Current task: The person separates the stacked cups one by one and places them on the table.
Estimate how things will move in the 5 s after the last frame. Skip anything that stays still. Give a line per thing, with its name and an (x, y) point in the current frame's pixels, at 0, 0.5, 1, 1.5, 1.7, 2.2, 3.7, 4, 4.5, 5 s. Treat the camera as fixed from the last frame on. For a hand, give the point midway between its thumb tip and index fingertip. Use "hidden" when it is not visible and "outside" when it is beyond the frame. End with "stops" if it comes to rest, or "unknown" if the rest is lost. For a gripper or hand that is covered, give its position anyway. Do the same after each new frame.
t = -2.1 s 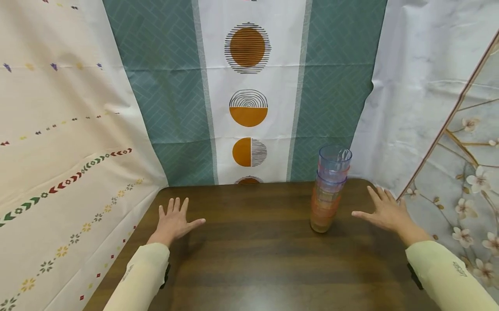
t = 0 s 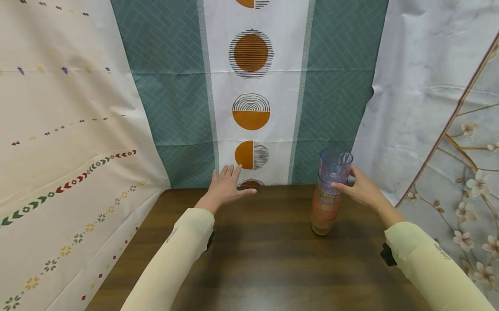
clear blue plastic cup: (335, 166) (335, 166) (335, 166) (335, 166) (335, 166) (335, 166) (262, 150) (255, 166) (252, 188) (253, 198)
left hand: (245, 178) (270, 173) (294, 167) (313, 160) (318, 159) (329, 160) (256, 142) (247, 159) (247, 182) (248, 195)

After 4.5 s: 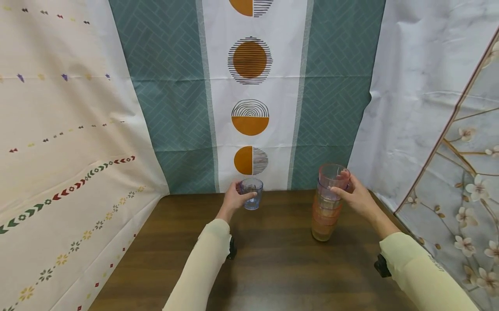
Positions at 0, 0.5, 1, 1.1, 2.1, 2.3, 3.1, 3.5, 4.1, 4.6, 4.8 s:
clear blue plastic cup: (251, 194) (252, 204) (252, 212) stops
left hand: (246, 187) (248, 200) (248, 207) (248, 209) (242, 202) (240, 194) (255, 166) (275, 163) (310, 168) (322, 173) (326, 174)

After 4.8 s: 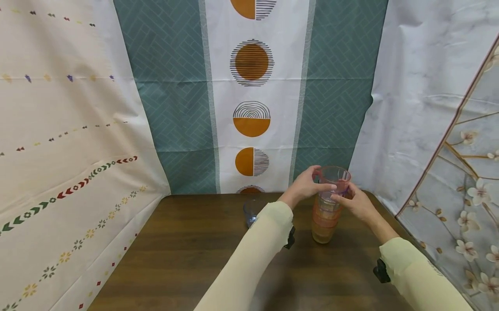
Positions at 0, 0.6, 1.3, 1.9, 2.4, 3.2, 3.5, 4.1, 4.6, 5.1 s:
clear pink plastic cup: (333, 182) (333, 182) (335, 169) (307, 157) (279, 155) (243, 164) (233, 172) (225, 190) (224, 204) (226, 211)
left hand: (326, 176) (328, 177) (325, 159) (299, 147) (272, 147) (235, 158) (226, 165) (218, 184) (217, 199) (219, 206)

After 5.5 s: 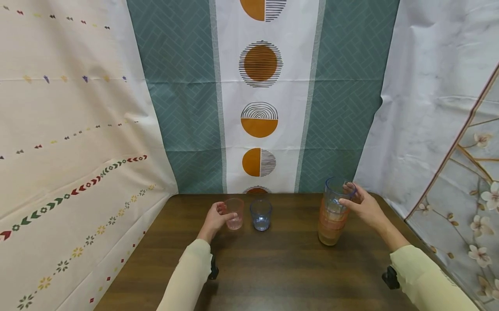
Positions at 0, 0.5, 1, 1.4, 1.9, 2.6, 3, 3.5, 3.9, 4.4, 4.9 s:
left hand: (227, 209) (231, 212) (230, 212) (226, 209) (227, 196) (242, 184) (258, 179) (283, 177) (307, 181) (325, 186) (331, 187)

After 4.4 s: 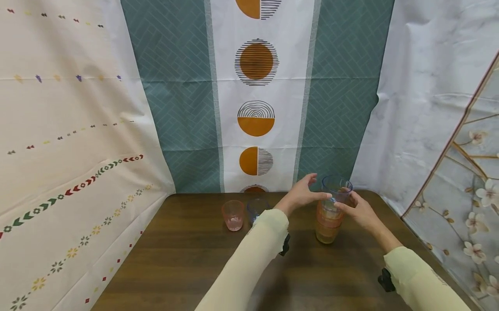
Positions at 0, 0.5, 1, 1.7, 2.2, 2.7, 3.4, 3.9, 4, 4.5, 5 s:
clear blue plastic cup: (335, 193) (335, 192) (335, 192) (335, 183) (317, 172) (288, 171) (268, 184) (261, 198) (259, 201) (257, 214) (257, 224)
left hand: (321, 185) (327, 185) (330, 186) (330, 171) (309, 160) (281, 162) (260, 176) (253, 190) (252, 193) (250, 207) (251, 217)

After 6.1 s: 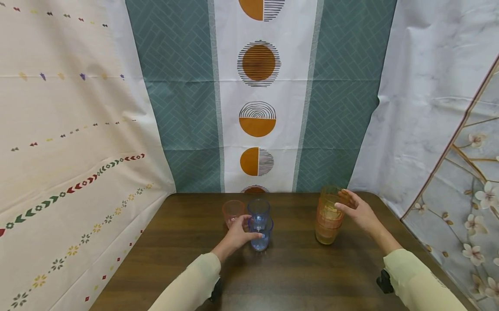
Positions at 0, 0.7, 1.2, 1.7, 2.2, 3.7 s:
left hand: (254, 226) (253, 227) (252, 220) (254, 208) (270, 193) (321, 195)

